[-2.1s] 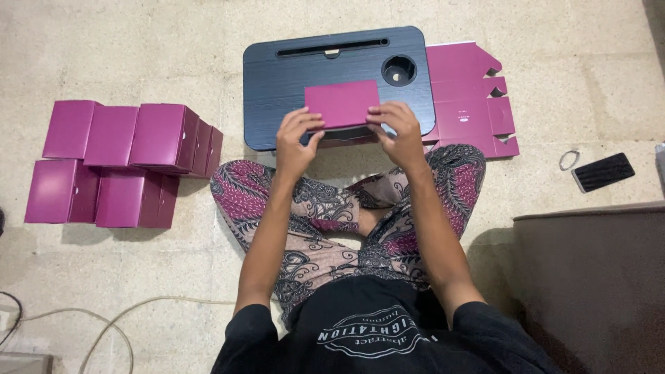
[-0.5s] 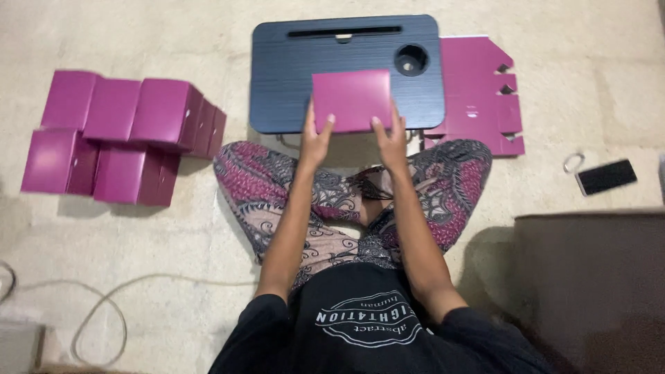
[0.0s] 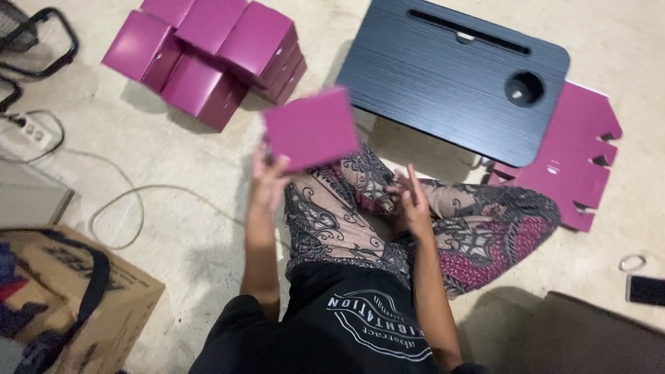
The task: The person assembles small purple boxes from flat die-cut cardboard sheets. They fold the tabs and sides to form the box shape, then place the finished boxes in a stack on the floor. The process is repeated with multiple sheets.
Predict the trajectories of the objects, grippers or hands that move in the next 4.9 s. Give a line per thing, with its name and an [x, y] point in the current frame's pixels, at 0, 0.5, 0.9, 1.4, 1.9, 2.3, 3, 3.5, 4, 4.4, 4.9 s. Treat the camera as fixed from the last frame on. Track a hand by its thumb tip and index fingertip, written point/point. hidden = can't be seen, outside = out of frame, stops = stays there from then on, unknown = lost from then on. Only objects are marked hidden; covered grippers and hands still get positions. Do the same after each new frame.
assembled purple box: [311, 130] [179, 84] [177, 74] [183, 58] stops
purple die-cut sheet with white back: [561, 156] [561, 156] [561, 156] [561, 156] [561, 156] [589, 152] [553, 151] [556, 154] [588, 140] outside [541, 71]
left hand: [290, 151]/[265, 128] [169, 101]/[156, 115] [168, 92]/[165, 110] [198, 107]/[184, 113] [477, 210]/[484, 210] [589, 194]/[588, 176] [541, 170]/[526, 141] [540, 164]/[525, 141] [558, 159]/[559, 156] [592, 181]/[583, 178] [508, 118]/[498, 109]
right hand: [405, 192]/[413, 164] [393, 189]/[396, 173] [395, 190]/[395, 177] [407, 197]/[403, 179] outside [657, 167]/outside [613, 175]/[624, 178] [617, 178]/[632, 181] [652, 186]/[657, 188] outside outside

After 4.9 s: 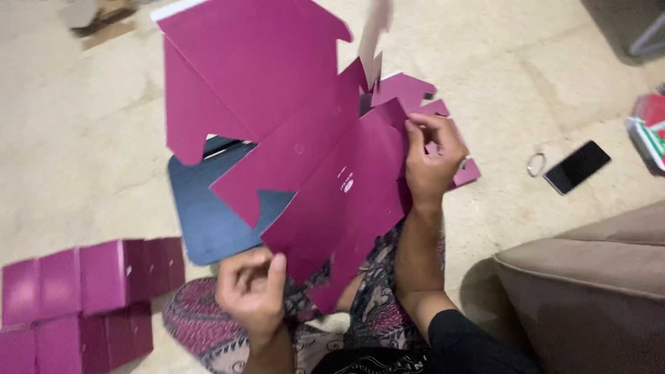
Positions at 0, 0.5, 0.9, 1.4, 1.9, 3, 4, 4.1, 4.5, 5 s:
purple die-cut sheet with white back: [306, 151] [364, 117] [394, 128] [417, 140] [428, 164] [272, 179] [278, 188] [280, 185] [287, 193] [285, 199]
purple die-cut sheet with white back: [369, 88] [412, 94] [403, 90] [415, 106] [416, 125] stops
left hand: [278, 256]/[264, 259] [307, 179]/[295, 174] [356, 152]/[347, 143] [404, 152]/[404, 138] [422, 161]/[425, 154] [323, 187]/[311, 169] [255, 138]/[240, 114] [256, 131]/[239, 109] [246, 140]/[248, 139] [275, 208]/[258, 186]
right hand: [410, 120]/[410, 116] [454, 121]/[456, 117] [463, 100]/[467, 92] [472, 106]/[475, 99] [462, 103]/[476, 69] [299, 199]/[306, 177] [265, 241]/[258, 200] [250, 238]/[247, 198] [246, 218]/[250, 178] [266, 254]/[268, 241]

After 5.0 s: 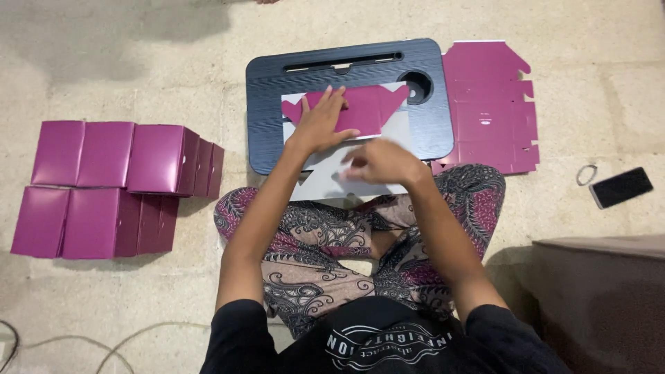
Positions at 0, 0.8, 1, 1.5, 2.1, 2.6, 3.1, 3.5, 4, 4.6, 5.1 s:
purple die-cut sheet with white back: [345, 140] [344, 150] [345, 146] [358, 139] [356, 140] [363, 146] [361, 156] [359, 153] [359, 154] [354, 126] [351, 107]
left hand: [361, 134]/[347, 110] [350, 144]/[337, 102] [352, 165]/[337, 103] [315, 93]/[330, 86] [326, 153]/[344, 146] [329, 177]/[349, 171] [357, 165]/[346, 130] [359, 145]/[347, 120] [302, 146]/[310, 123] [303, 98]/[287, 109] [338, 157]/[328, 140]
right hand: [343, 175]/[341, 166] [343, 129]/[346, 100] [354, 116]/[354, 86] [339, 170]/[339, 148] [338, 157]/[346, 161] [353, 206]/[351, 182] [345, 153]/[352, 117] [352, 152]/[350, 119] [412, 136]/[402, 104] [407, 76]/[415, 86] [381, 140]/[393, 123]

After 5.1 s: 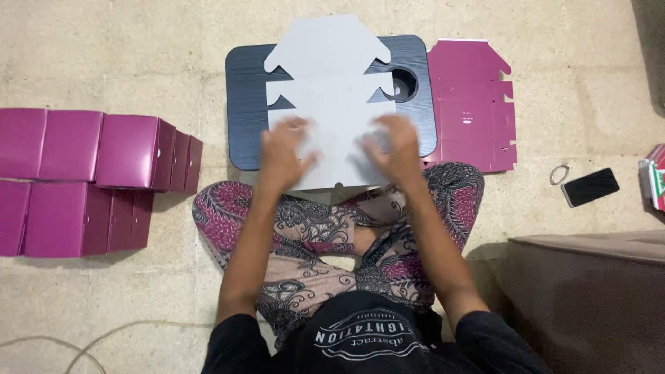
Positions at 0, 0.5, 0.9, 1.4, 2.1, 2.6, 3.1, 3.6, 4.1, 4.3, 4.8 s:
purple die-cut sheet with white back: [331, 104] [331, 104] [323, 93] [325, 87] [312, 115] [323, 129] [312, 134] [309, 128] [306, 141] [305, 144] [304, 146]
left hand: [318, 154]/[308, 136] [319, 170]/[327, 167] [324, 147]/[321, 133] [326, 156]/[330, 150] [339, 191]/[337, 175] [364, 179]/[371, 154] [357, 85]/[353, 64] [360, 89]/[356, 69] [360, 99]/[357, 104] [359, 105]/[358, 113] [347, 128]/[356, 122]
right hand: [361, 138]/[373, 121] [351, 170]/[340, 161] [343, 139]/[345, 115] [327, 178]/[331, 142] [360, 155]/[379, 136] [387, 122]/[409, 80] [365, 108]/[379, 56] [365, 108]/[386, 68] [375, 101]/[384, 71] [378, 105]/[375, 101] [390, 123]/[376, 108]

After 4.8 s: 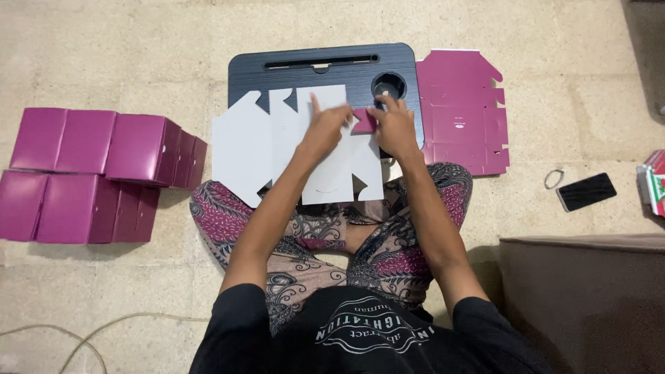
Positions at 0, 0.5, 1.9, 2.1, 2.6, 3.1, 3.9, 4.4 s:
purple die-cut sheet with white back: [299, 145] [293, 147] [296, 157] [304, 149] [311, 146] [310, 146] [311, 147] [316, 140]
left hand: [341, 129]/[349, 123] [309, 123]/[307, 78] [301, 145]/[313, 130] [283, 125]/[279, 98] [296, 104]/[281, 90] [276, 119]/[284, 110] [275, 150]/[284, 127] [257, 116]/[229, 104]
right hand: [381, 125]/[368, 111] [321, 161]/[318, 143] [317, 143]/[326, 121] [327, 140]/[338, 104] [294, 151]/[297, 137] [286, 139]/[300, 107] [297, 145]/[293, 120] [309, 144]/[308, 126]

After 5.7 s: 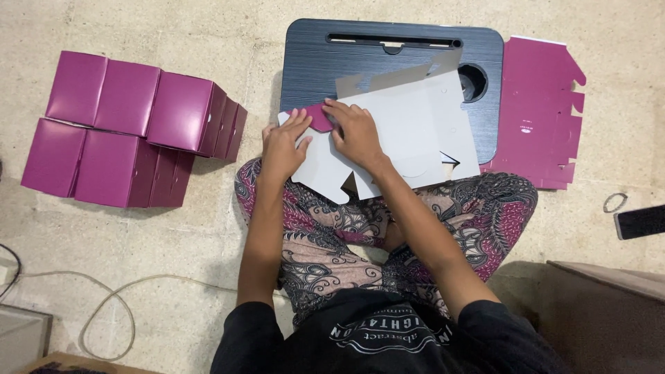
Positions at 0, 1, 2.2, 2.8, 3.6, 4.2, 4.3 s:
purple die-cut sheet with white back: [379, 133] [388, 111] [392, 115] [392, 115] [395, 109] [394, 106] [388, 107]
left hand: [309, 138]/[312, 119] [324, 161]/[329, 151] [319, 130]/[317, 118] [338, 142]/[339, 143] [369, 132]/[357, 138] [365, 125]/[364, 123] [358, 125]/[358, 123]
right hand: [335, 128]/[322, 108] [356, 79]/[351, 85] [344, 137]/[347, 125] [350, 145]/[351, 122] [376, 139]/[379, 140] [375, 136]/[386, 122] [379, 149]/[384, 131]

